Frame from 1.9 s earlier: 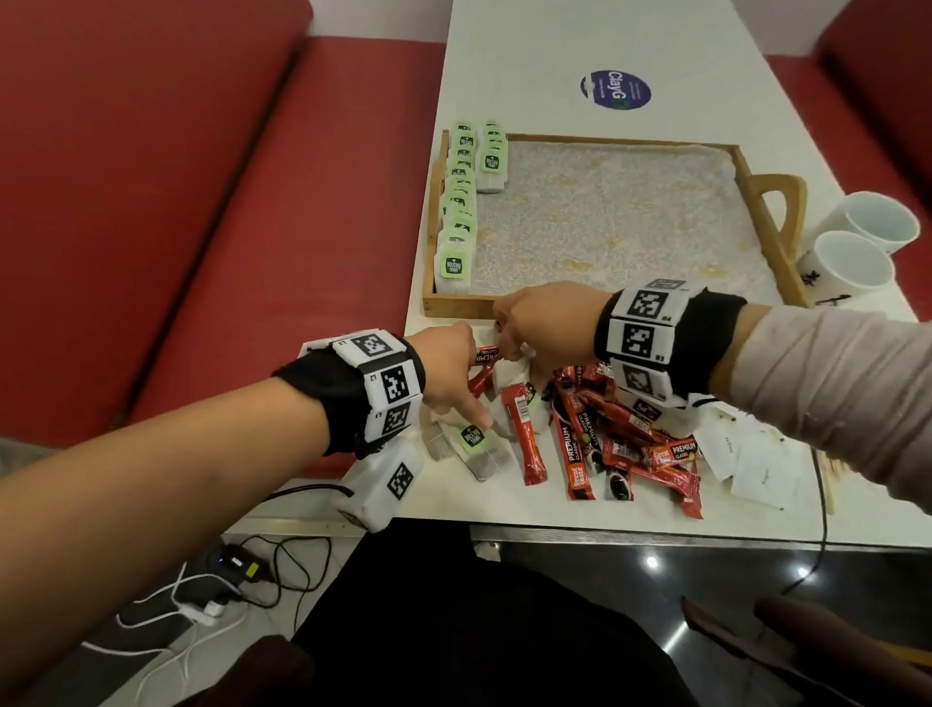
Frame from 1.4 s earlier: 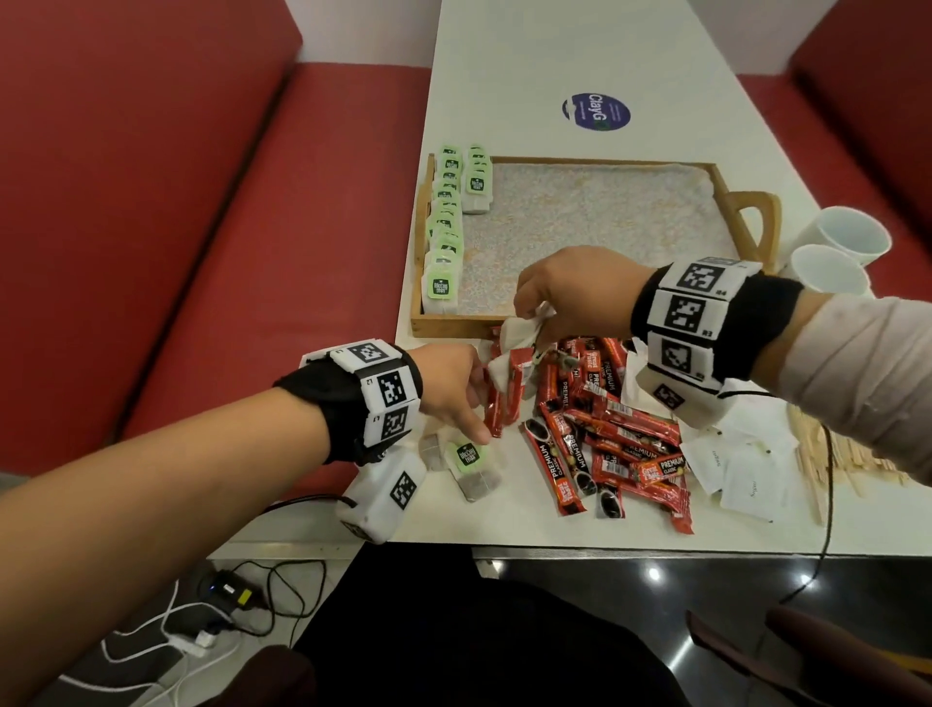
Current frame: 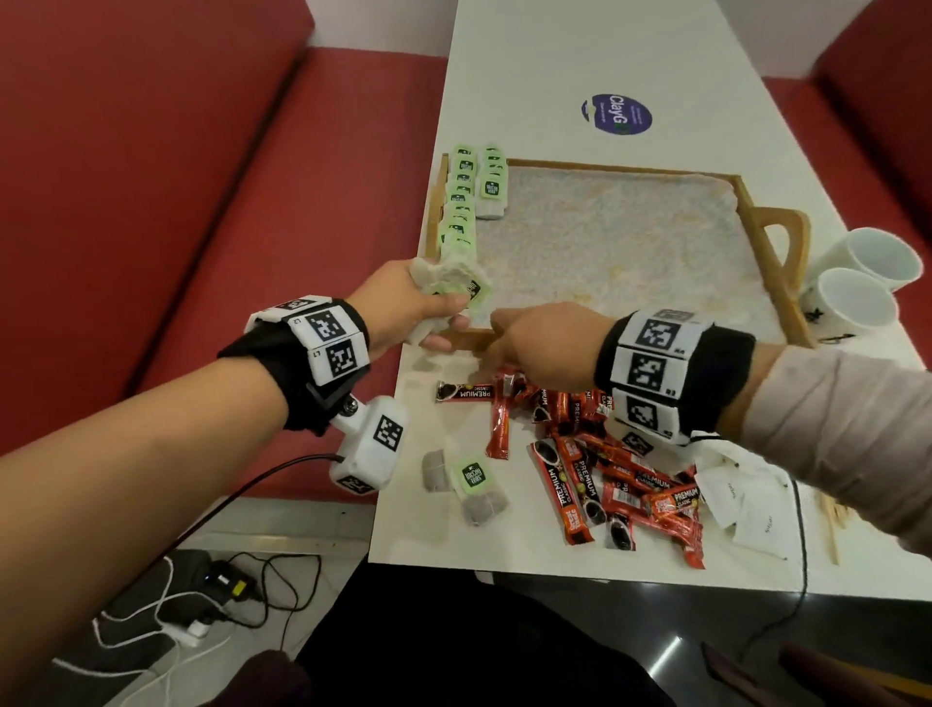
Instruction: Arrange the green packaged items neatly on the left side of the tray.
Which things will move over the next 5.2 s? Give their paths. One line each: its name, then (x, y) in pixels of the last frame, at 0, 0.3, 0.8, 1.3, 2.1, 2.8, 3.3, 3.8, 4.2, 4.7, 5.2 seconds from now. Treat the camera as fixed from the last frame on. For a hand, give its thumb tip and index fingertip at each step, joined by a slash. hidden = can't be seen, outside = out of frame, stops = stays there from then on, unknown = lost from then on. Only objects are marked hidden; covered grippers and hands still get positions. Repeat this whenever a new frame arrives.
bunch of green-tagged tea bags: (451, 286) (450, 295) (443, 301) (455, 302) (472, 268) (459, 277) (466, 277) (469, 279) (467, 277) (462, 280) (471, 259)
green-tagged tea bag: hidden hidden hidden hidden hidden hidden hidden hidden hidden (519, 354) (513, 254)
green-tagged tea bag: hidden hidden hidden (517, 354) (480, 294) (482, 283) (490, 286) (493, 288) (490, 287) (484, 289) (494, 266)
red coffee stick sachet: (501, 417) (501, 417) (481, 393) (467, 414) stops
red coffee stick sachet: (466, 391) (466, 391) (466, 391) (466, 391) (466, 391) (466, 391) (479, 372) (477, 384) (455, 394) stops
left hand: (470, 301)/(475, 281) (470, 315)/(473, 299) (464, 317)/(463, 301) (475, 323)/(478, 308) (504, 254)/(515, 263) (482, 301)/(484, 273) (487, 303)/(489, 280) (488, 305)/(491, 280) (485, 305)/(490, 283) (479, 308)/(484, 284) (489, 283)/(496, 263)
right hand: (508, 365)/(474, 379) (495, 356)/(502, 366) (489, 377)/(471, 373) (517, 337)/(513, 332) (501, 295)/(503, 288) (534, 389)/(516, 373) (520, 365)/(500, 365) (505, 370)/(481, 368) (504, 376)/(499, 375) (518, 328)/(482, 326) (534, 235)/(521, 240)

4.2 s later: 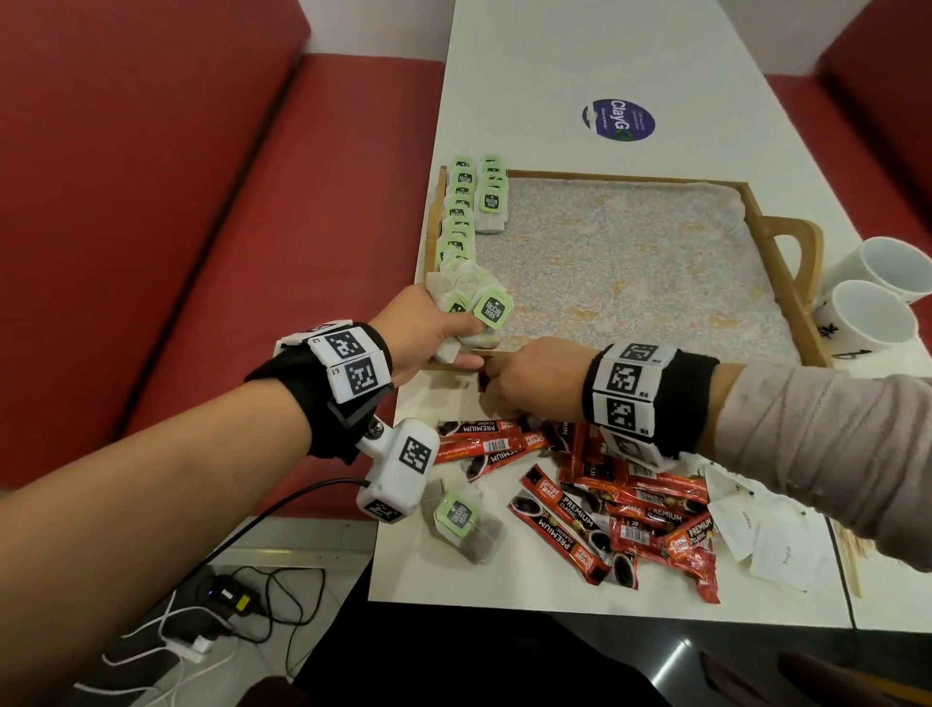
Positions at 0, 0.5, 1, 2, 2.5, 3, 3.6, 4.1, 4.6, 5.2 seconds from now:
bunch of green-tagged tea bags: (466, 299) (461, 301) (470, 281) (415, 135) (416, 141) (429, 146) (415, 148) (414, 149) (418, 152) (427, 147)
green-tagged tea bag: hidden (522, 380) (514, 282) (489, 218) (485, 221) (488, 201) (488, 201) hidden hidden hidden
green-tagged tea bag: (491, 309) (484, 310) (493, 286) (440, 126) (439, 131) (456, 137) (494, 155) (490, 230) (490, 232) (488, 215)
left hand: (486, 328)/(491, 304) (479, 331)/(485, 305) (489, 306)/(497, 284) (441, 156)/(444, 138) (440, 160)/(444, 143) (455, 165)/(462, 144) (448, 153)/(447, 146) (446, 149)/(446, 142) (451, 155)/(450, 147) (442, 115)/(459, 137)
right hand: (506, 399)/(501, 397) (520, 351)/(483, 349) (535, 258)/(522, 264) (501, 223)/(498, 197) (488, 240)/(483, 225) (468, 125)/(477, 148) (505, 154)/(515, 146) (490, 226)/(495, 219) (484, 223)/(500, 203) (458, 144)/(466, 144)

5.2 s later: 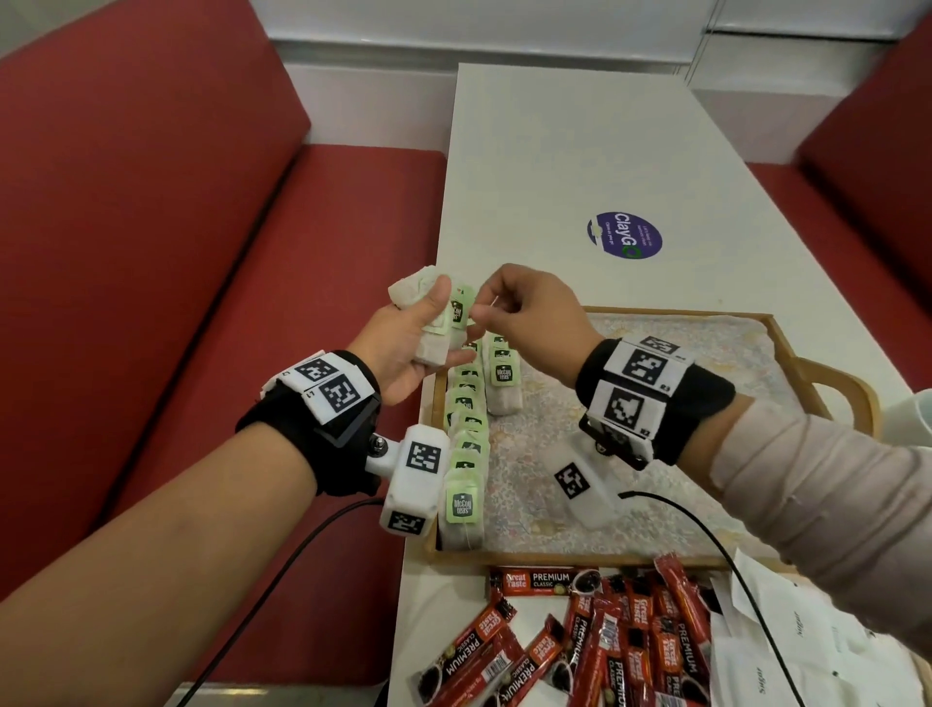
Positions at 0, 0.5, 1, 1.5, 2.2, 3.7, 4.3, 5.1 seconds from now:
green-tagged tea bag: hidden hidden (497, 322) (506, 401) (498, 398) hidden hidden hidden
left hand: (450, 278)/(468, 295) (458, 264)/(484, 291) (449, 292)/(464, 296) (442, 296)/(451, 300) (445, 293)/(462, 301) (438, 295)/(449, 297) (442, 296)/(454, 296) (457, 290)/(491, 302)
right hand: (468, 309)/(477, 310) (438, 332)/(464, 310) (497, 316)/(514, 311) (505, 396)/(513, 382) (510, 420)/(505, 402) (515, 400)/(520, 391) (500, 431)/(491, 404) (455, 319)/(474, 318)

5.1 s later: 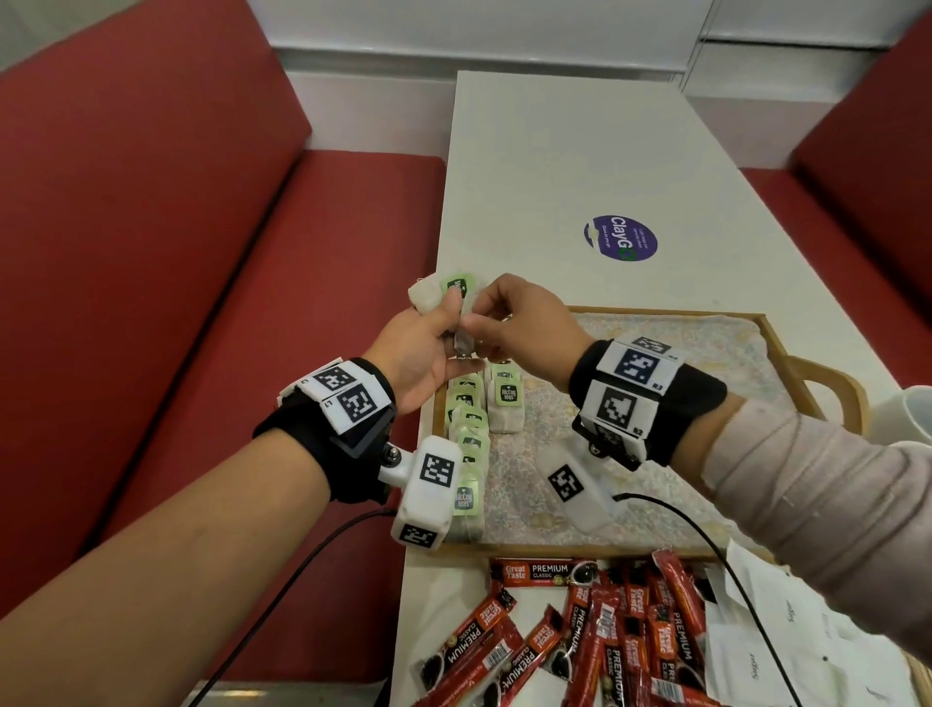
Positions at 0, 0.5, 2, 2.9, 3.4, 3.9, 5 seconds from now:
bunch of green-tagged tea bags: (444, 294) (440, 291) (440, 298) (431, 300) (428, 297) (425, 299) (464, 309)
green-tagged tea bag: hidden (493, 322) (506, 421) (506, 421) (506, 421) hidden hidden
green-tagged tea bag: hidden hidden hidden (498, 305) (509, 380) (508, 431) (509, 437)
left hand: (458, 289)/(491, 301) (454, 290)/(473, 287) (454, 297)/(470, 294) (448, 300)/(464, 297) (444, 295)/(462, 293) (442, 299)/(460, 295) (481, 317)/(486, 308)
right hand: (456, 317)/(474, 316) (503, 318)/(502, 317) (495, 341)/(496, 331) (519, 297)/(523, 289) (517, 357)/(515, 357) (520, 408)/(516, 409) (477, 307)/(500, 306)

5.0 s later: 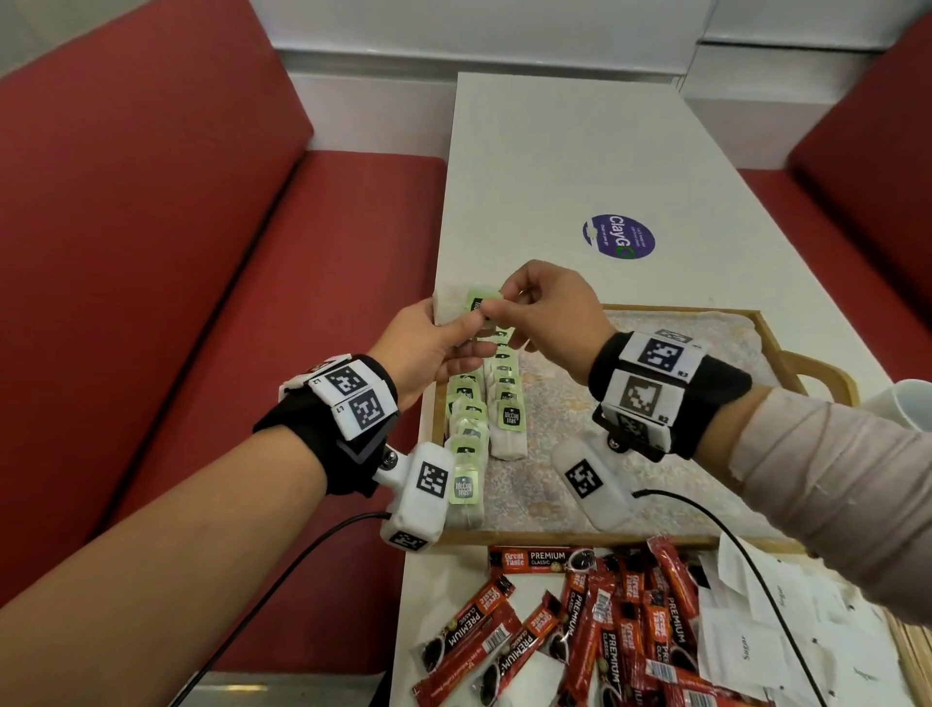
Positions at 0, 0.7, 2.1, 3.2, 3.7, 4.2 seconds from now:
green-tagged tea bag: hidden hidden (508, 299) (508, 308) (509, 424) (508, 444)
left hand: (481, 310)/(486, 303) (477, 318)/(488, 302) (480, 311)/(481, 312) (486, 309)/(487, 320) (452, 308)/(480, 286) (457, 309)/(465, 291)
right hand: (477, 301)/(500, 300) (501, 295)/(513, 284) (489, 309)/(500, 281) (491, 321)/(499, 300) (506, 412)/(507, 415) (501, 438)/(516, 425)

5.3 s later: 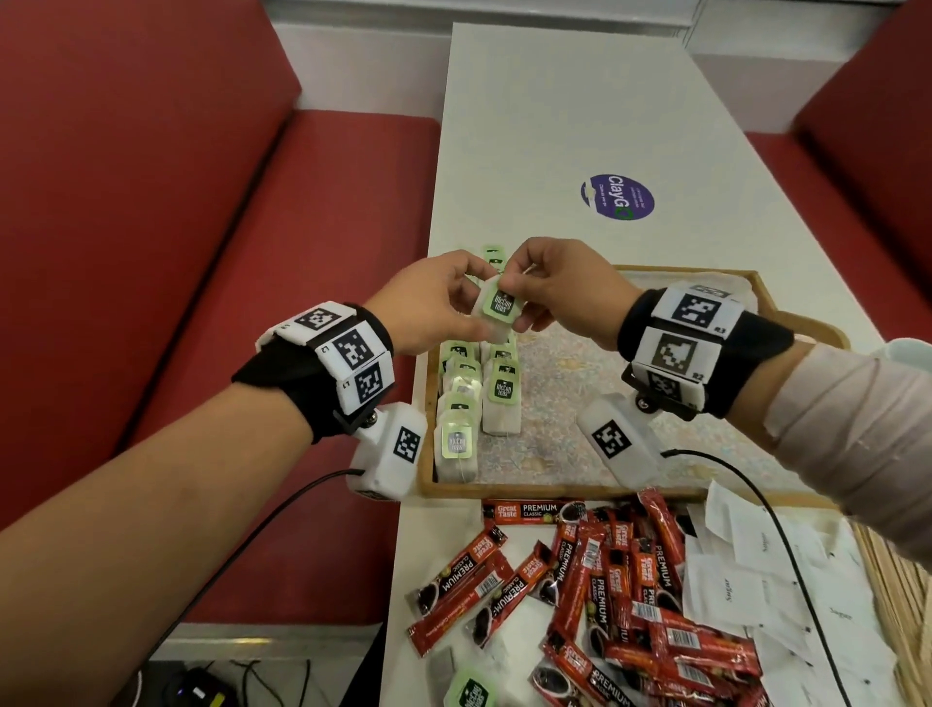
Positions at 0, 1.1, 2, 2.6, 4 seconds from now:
green-tagged tea bag: (498, 308) (501, 428) stops
green-tagged tea bag: (473, 691) (473, 691) (473, 691) outside (532, 429)
green-tagged tea bag: (443, 671) (443, 671) hidden hidden (487, 536)
red coffee stick sachet: (459, 570) (459, 570) (462, 583) (477, 577) (446, 607)
left hand: (510, 335)/(502, 282) (475, 344)/(484, 305) (448, 590)/(472, 566) (437, 632)/(454, 617) (503, 511)/(521, 524)
right hand: (499, 278)/(509, 283) (495, 423)/(490, 418) outside/(434, 693) outside/(461, 692) (531, 439)/(521, 423)

